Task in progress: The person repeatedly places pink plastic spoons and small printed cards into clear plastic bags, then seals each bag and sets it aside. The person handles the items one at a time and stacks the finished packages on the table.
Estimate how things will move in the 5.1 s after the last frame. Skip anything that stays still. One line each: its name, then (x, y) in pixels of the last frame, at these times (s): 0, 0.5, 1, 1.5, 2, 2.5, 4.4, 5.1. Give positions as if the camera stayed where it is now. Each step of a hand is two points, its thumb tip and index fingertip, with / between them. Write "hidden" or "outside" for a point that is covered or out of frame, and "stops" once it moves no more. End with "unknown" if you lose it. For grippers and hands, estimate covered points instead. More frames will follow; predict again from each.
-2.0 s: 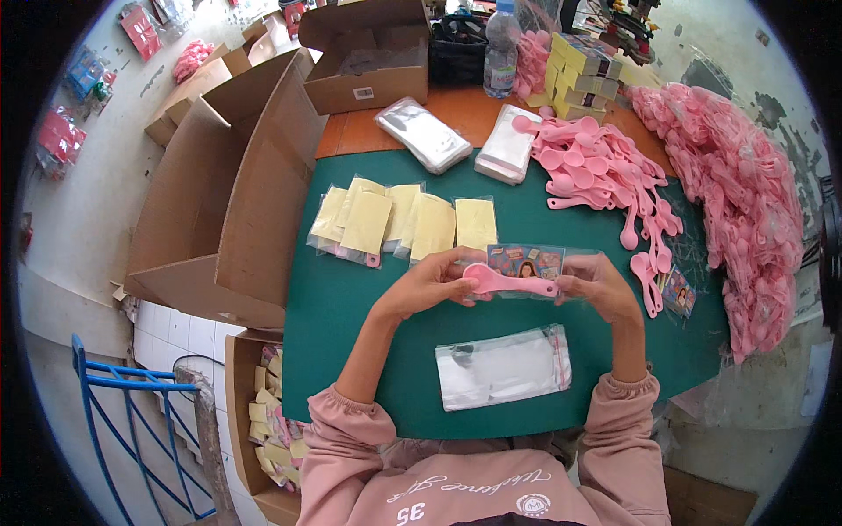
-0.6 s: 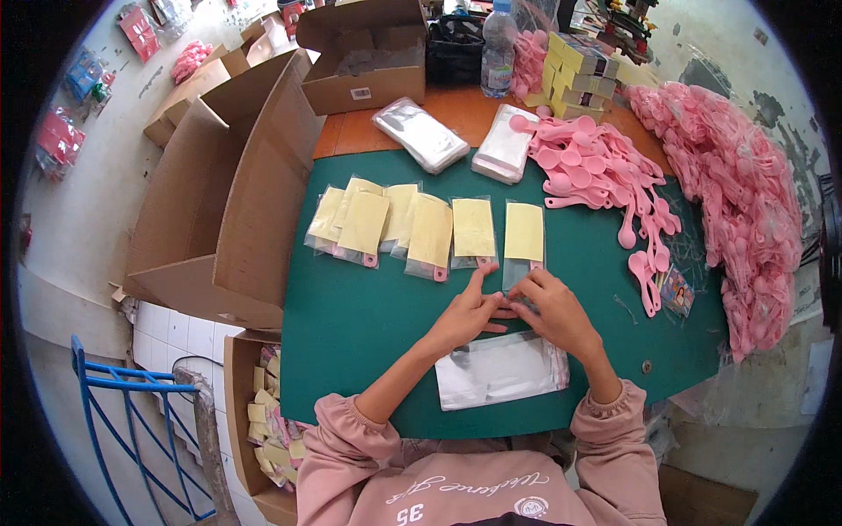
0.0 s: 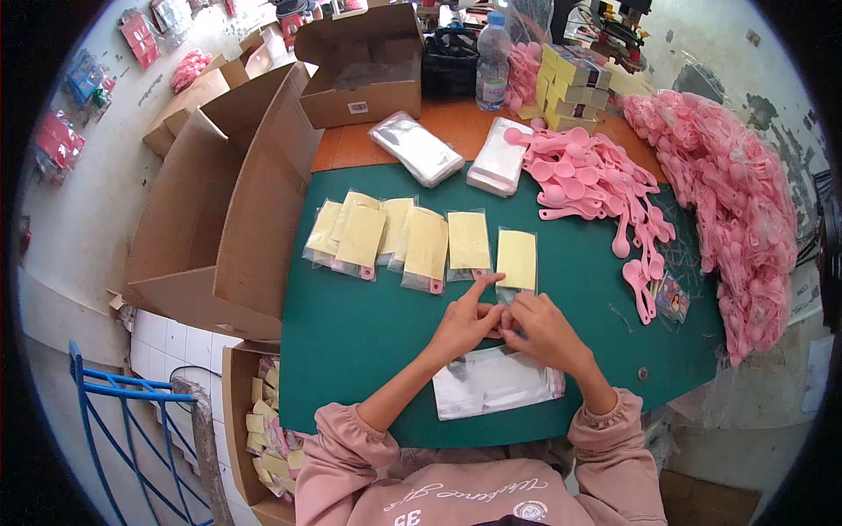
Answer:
bunch of yellow-backed spoon packages: (395, 239) (395, 239) (395, 239) (395, 239) (395, 239) (395, 239) (237, 427) hidden
left hand: (501, 306)/(501, 276) (504, 305)/(517, 297) (502, 304)/(516, 301) (506, 316)/(498, 308) (503, 308)/(496, 298) (389, 230)/(385, 213) (258, 451)/(240, 432) (279, 452)/(264, 451)
right hand: (507, 332)/(514, 327) (654, 237)/(655, 233) (533, 312)/(539, 290) (534, 314)/(536, 311) (533, 303)/(542, 302) (537, 285)/(539, 265) (516, 357)/(503, 309) (660, 302)/(663, 287)

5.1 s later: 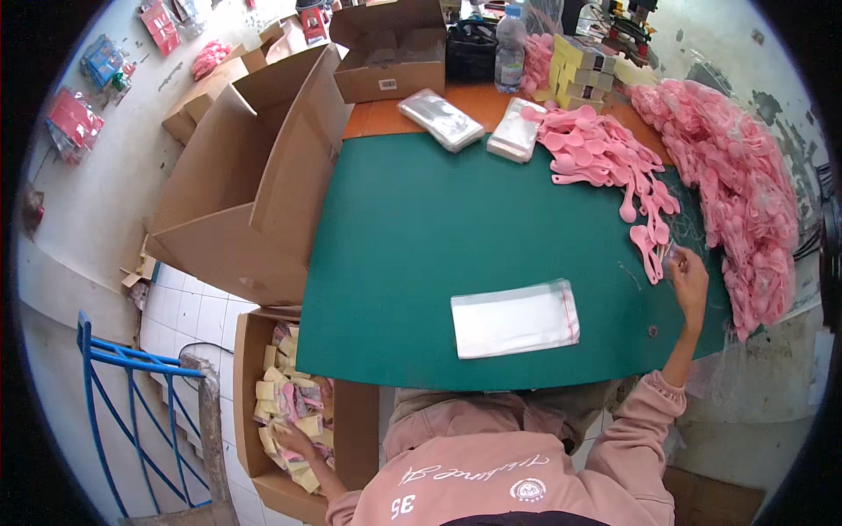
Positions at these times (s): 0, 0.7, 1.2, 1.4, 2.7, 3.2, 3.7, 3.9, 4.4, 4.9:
clear plastic bag: hidden (516, 317) (513, 303) (521, 296) (533, 269) (525, 244) (523, 258) (523, 260) stops
pink plastic spoon: (643, 250) (601, 238) (587, 287) (585, 296) (511, 288) (497, 269) (500, 271) (500, 274) stops
printed card with yellow back: hidden hidden hidden hidden (674, 243) (685, 269) (580, 240) (583, 238) (576, 246) (572, 251)
left hand: (285, 423)/(269, 422) (526, 301)/(526, 283) (523, 288)/(526, 282) (514, 273)/(514, 270) (539, 246)/(546, 262) (528, 228)/(538, 237) (538, 233)/(542, 247) (540, 234)/(543, 245) (538, 241)/(540, 250) (535, 242)/(536, 249)
right hand: (665, 263)/(667, 250) (608, 254)/(612, 240) (608, 275)/(612, 261) (602, 284)/(613, 269) (599, 263)/(585, 247) (699, 272)/(706, 271) (607, 236)/(606, 233) (609, 237)/(610, 231) (602, 243)/(601, 238) (599, 246)/(598, 242)

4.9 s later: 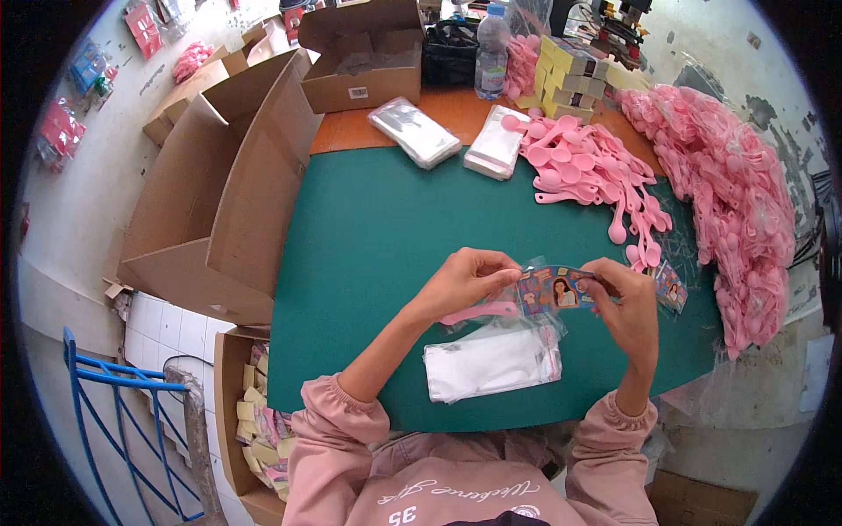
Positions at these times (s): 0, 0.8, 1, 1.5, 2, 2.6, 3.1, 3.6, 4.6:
clear plastic bag: (503, 300) (503, 304) (504, 314) (498, 276) (501, 230) (490, 235) stops
pink plastic spoon: (476, 313) (478, 313) (482, 324) (489, 284) hidden hidden hidden hidden hidden
printed card with yellow back: (555, 289) (545, 291) (536, 302) (498, 266) (491, 208) (488, 220) stops
left hand: (515, 274)/(516, 280) (517, 284)/(514, 284) (530, 286)/(533, 279) (469, 280)/(474, 247) (461, 247)/(452, 227) (475, 274)/(468, 249) (469, 273)/(467, 251) (469, 276)/(470, 258) (475, 274)/(479, 267)
right hand: (586, 281)/(584, 276) (568, 290)/(570, 283) (547, 301)/(549, 288) (527, 275)/(544, 272) (513, 252)/(516, 228) (485, 295)/(488, 283) (515, 292)/(521, 281) (481, 304)/(484, 293) (511, 280)/(513, 263)

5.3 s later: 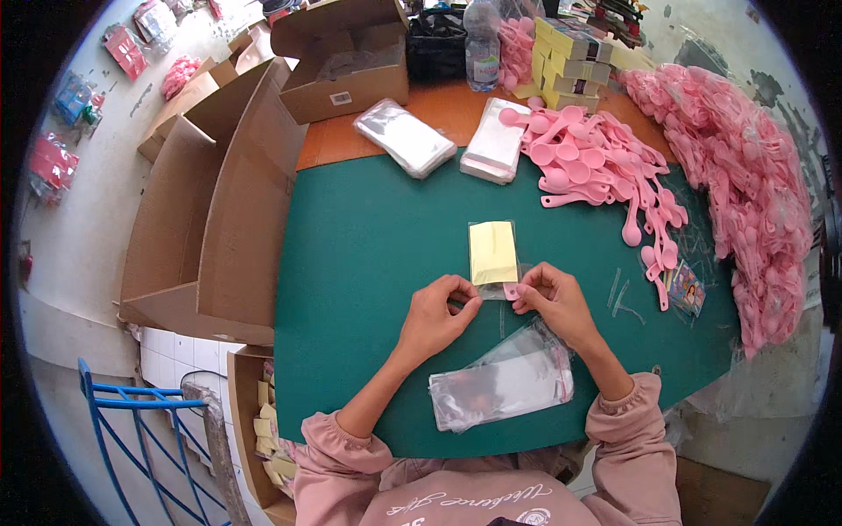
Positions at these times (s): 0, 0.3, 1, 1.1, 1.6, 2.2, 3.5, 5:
clear plastic bag: (493, 259) (493, 259) (430, 234) (421, 233) stops
clear plastic bag: hidden hidden hidden hidden (521, 352) (516, 348) (492, 339) (468, 292)
pink plastic spoon: hidden hidden hidden hidden hidden (605, 242) (541, 292) hidden
pink plastic spoon: hidden hidden hidden hidden hidden (605, 242) (541, 292) (449, 329)
printed card with yellow back: (493, 252) (493, 252) (430, 226) (422, 227) stops
printed card with yellow back: hidden hidden hidden hidden hidden hidden (690, 299) (687, 280)
left hand: (479, 300)/(472, 294) (477, 295)/(468, 291) (425, 276)/(423, 252) (469, 303)/(463, 285) (517, 338)/(518, 317) (524, 343)/(519, 326) (504, 320)/(503, 298) (455, 267)/(474, 274)
right hand: (519, 288)/(522, 288) (518, 286)/(527, 283) (619, 220)/(631, 209) (621, 217)/(633, 207) (641, 219)/(653, 202) (623, 229)/(627, 214) (561, 272)/(576, 252) (700, 288)/(715, 281)

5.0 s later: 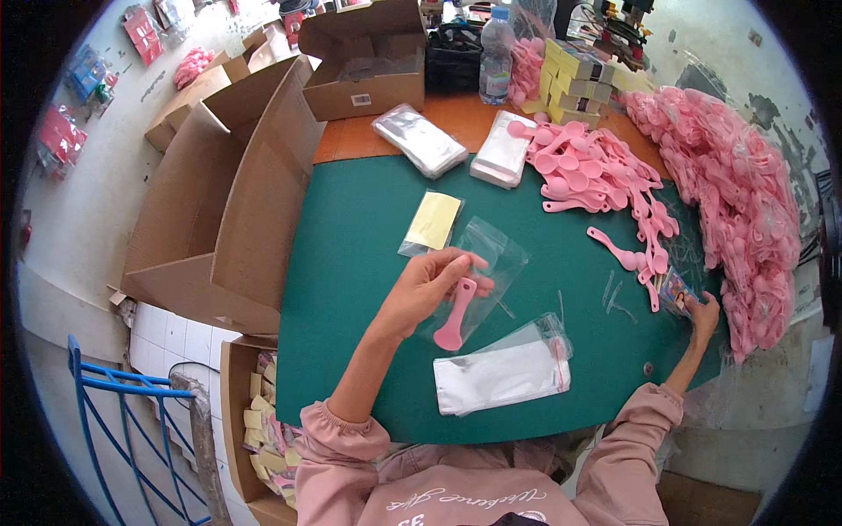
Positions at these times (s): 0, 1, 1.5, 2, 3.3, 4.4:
clear plastic bag: (476, 280) (486, 322) (516, 282) (498, 250) (506, 252) (491, 250)
pink plastic spoon: (457, 314) (465, 329) (495, 295) hidden hidden hidden
printed card with yellow back: (678, 292) (506, 313) (505, 273) (494, 232) (506, 232) (491, 243)
left hand: (466, 255)/(482, 264) (511, 294)/(514, 266) (462, 289)/(467, 251) (477, 268)/(477, 255) (493, 288)/(507, 280) (482, 289)/(476, 284)
right hand: (690, 297)/(704, 291) (512, 303)/(525, 291) (530, 287)/(537, 292) (514, 299)/(514, 271) (657, 215)/(658, 206) (517, 281)/(517, 281)

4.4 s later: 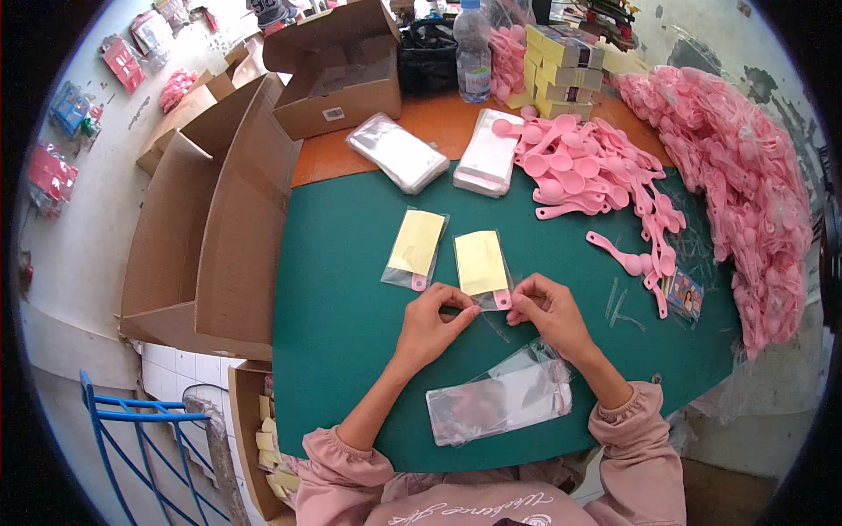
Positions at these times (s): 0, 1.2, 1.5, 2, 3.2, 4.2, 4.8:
clear plastic bag: (482, 270) (430, 239) stops
clear plastic bag: hidden (522, 370) (520, 365) (508, 348) (465, 336) (487, 354) (493, 340)
pink plastic spoon: (616, 252) (608, 231) (584, 284) (551, 306) (449, 345) (462, 375) (452, 370)
printed card with yellow back: (480, 262) (430, 230) stops
printed card with yellow back: (684, 295) (684, 295) (684, 295) (684, 295) hidden (542, 325) (524, 334)
left hand: (475, 310)/(469, 304) (515, 355)/(515, 332) (513, 350)/(516, 344) (502, 323)/(505, 316) (445, 318)/(489, 306) (490, 321)/(506, 328) (490, 330)/(492, 331)
right hand: (511, 300)/(512, 299) (604, 242)/(608, 217) (598, 246)/(599, 228) (572, 270)/(583, 264) (677, 268)/(666, 244) (588, 305)/(597, 300) (543, 327)/(558, 318)

